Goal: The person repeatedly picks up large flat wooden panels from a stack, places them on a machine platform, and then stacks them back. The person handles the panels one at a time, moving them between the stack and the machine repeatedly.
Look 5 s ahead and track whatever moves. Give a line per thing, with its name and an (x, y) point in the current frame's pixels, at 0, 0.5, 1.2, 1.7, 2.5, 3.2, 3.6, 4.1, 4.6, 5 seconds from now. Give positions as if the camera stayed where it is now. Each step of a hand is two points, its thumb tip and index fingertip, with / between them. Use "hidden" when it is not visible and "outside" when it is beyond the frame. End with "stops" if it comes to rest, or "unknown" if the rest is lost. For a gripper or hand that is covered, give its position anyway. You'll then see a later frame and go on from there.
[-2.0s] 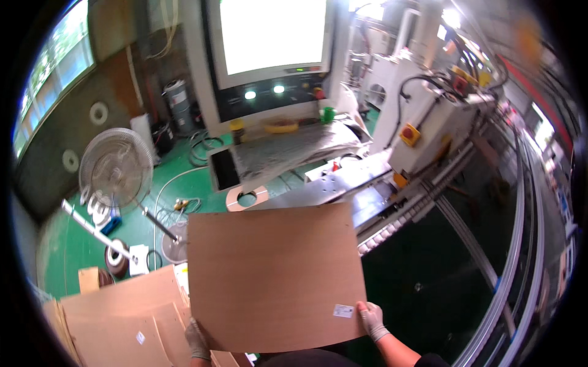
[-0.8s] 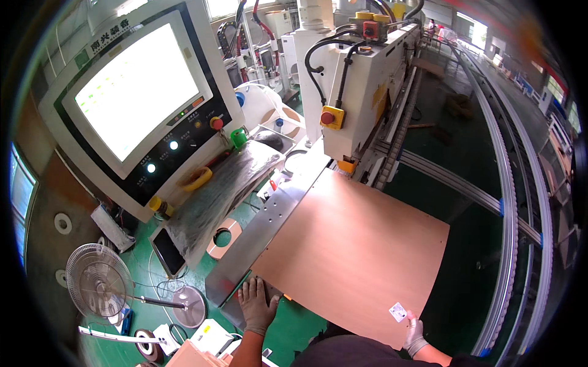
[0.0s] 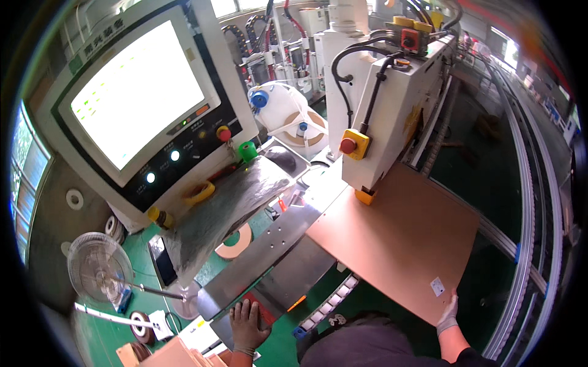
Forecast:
large wooden panel with white label: (400, 239) (423, 206) hidden hidden hidden hidden hidden hidden hidden hidden
large wooden panel with drilled holes and white label: hidden hidden hidden hidden outside outside outside outside outside (308, 326)
left hand: (270, 327)/(255, 305) (268, 326)/(252, 304) (272, 357)/(253, 349) outside outside outside outside unknown
right hand: (456, 288)/(444, 284) (458, 269)/(454, 266) (296, 325)/(299, 318) (301, 305)/(311, 298) (302, 295)/(309, 290) (304, 294)/(311, 290) (301, 297)/(307, 293) (226, 361)/(221, 352) (267, 335)/(264, 332) (392, 334)/(385, 338)

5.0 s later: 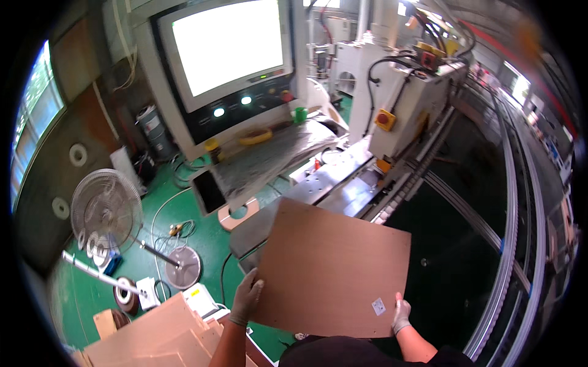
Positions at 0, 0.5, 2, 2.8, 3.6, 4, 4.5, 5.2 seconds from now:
large wooden panel with drilled holes and white label: (331, 272) (384, 243) (413, 190) hidden hidden hidden hidden hidden
left hand: (261, 282)/(260, 272) (299, 263)/(291, 244) (291, 273)/(285, 250) (301, 265)/(290, 248) outside outside outside outside
right hand: (399, 293)/(392, 299) (413, 302)/(407, 303) (456, 237)/(448, 233) (333, 261)/(331, 259) (329, 242)/(335, 240) (329, 243)/(333, 240) (325, 246)/(328, 242) (321, 252)/(324, 249)

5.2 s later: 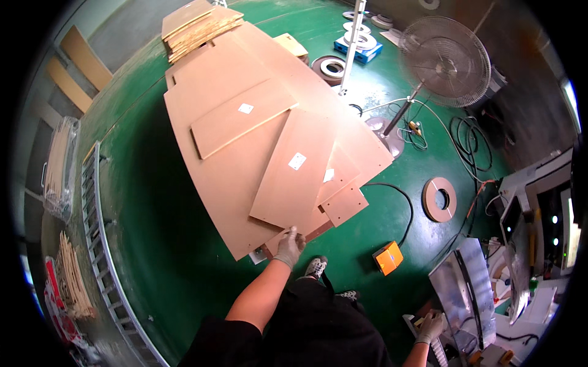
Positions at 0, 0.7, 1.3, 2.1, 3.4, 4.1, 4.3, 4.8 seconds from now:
narrow rectangular wooden panel with white label: (294, 169) (302, 203) (380, 245) (433, 361) outside hidden hidden hidden
left hand: (291, 227)/(296, 231) (270, 235)/(277, 229) (250, 228)/(266, 211) (444, 310)/(447, 304) (433, 292)/(451, 289) (414, 302)/(429, 285) (363, 263)/(356, 242) (318, 228)/(317, 208)
right hand: (432, 312)/(433, 314) (428, 313)/(431, 312) (450, 307)/(442, 298) outside outside (448, 352)/(449, 348) (439, 331)/(438, 328) (430, 311)/(430, 312)

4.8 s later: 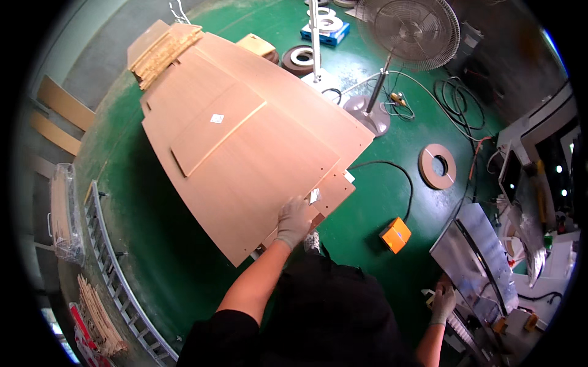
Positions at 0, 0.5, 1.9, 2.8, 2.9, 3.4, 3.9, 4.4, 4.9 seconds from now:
small white sticker label: (314, 195) (314, 197) (316, 207) (319, 209) (293, 184) (273, 179) (270, 180) stops
left hand: (309, 220)/(304, 201) (316, 207)/(315, 199) (315, 213)/(316, 208) (323, 210)/(324, 211) (291, 185)/(291, 187) (272, 178)/(266, 183) (260, 190)/(249, 185) (293, 192)/(275, 173) (280, 212)/(267, 190)
right hand: (441, 286)/(443, 287) (434, 288)/(435, 288) (325, 228)/(326, 224) (359, 263)/(363, 258) (364, 263)/(367, 258) (368, 274)/(372, 271) (374, 278)/(377, 276) (376, 278)/(378, 278) (378, 272)/(380, 271)

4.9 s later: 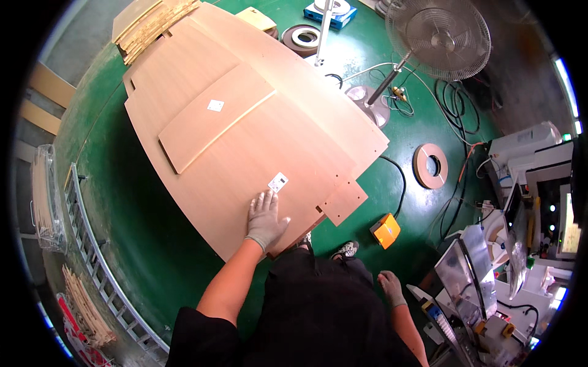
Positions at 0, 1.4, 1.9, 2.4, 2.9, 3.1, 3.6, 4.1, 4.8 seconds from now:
narrow rectangular wooden panel with white label: (216, 116) (216, 116) (216, 115) (213, 127) (204, 141) (209, 149) (237, 226) (276, 241) (451, 286)
left hand: (288, 218)/(272, 193) (295, 202)/(281, 177) (194, 162)/(175, 151) (236, 201)/(214, 184) (204, 169)/(185, 167) (215, 183)/(195, 180) (249, 267)/(227, 271) (277, 268)/(271, 254) (432, 259)/(434, 255)
right hand: (379, 276)/(379, 274) (396, 278)/(397, 273) (392, 290)/(394, 286) (389, 278)/(390, 273) (392, 269)/(393, 265) (389, 280)/(391, 275) (388, 272)/(388, 268) (380, 282)/(373, 274) (439, 335)/(441, 322)

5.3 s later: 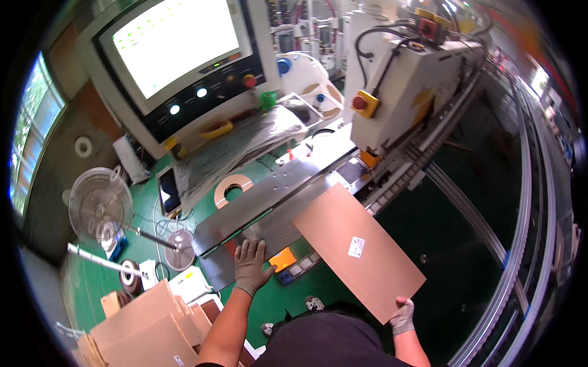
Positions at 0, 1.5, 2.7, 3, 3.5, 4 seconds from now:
narrow rectangular wooden panel with white label: (360, 250) (396, 192) hidden hidden hidden hidden
left hand: (273, 266)/(262, 243) (254, 268)/(251, 255) (246, 267)/(237, 256) (279, 261)/(262, 248) outside outside
right hand: (399, 299)/(395, 288) (438, 231)/(431, 227) (336, 232)/(342, 232) (343, 223)/(347, 219) (292, 236)/(298, 230) (271, 348)/(269, 344)

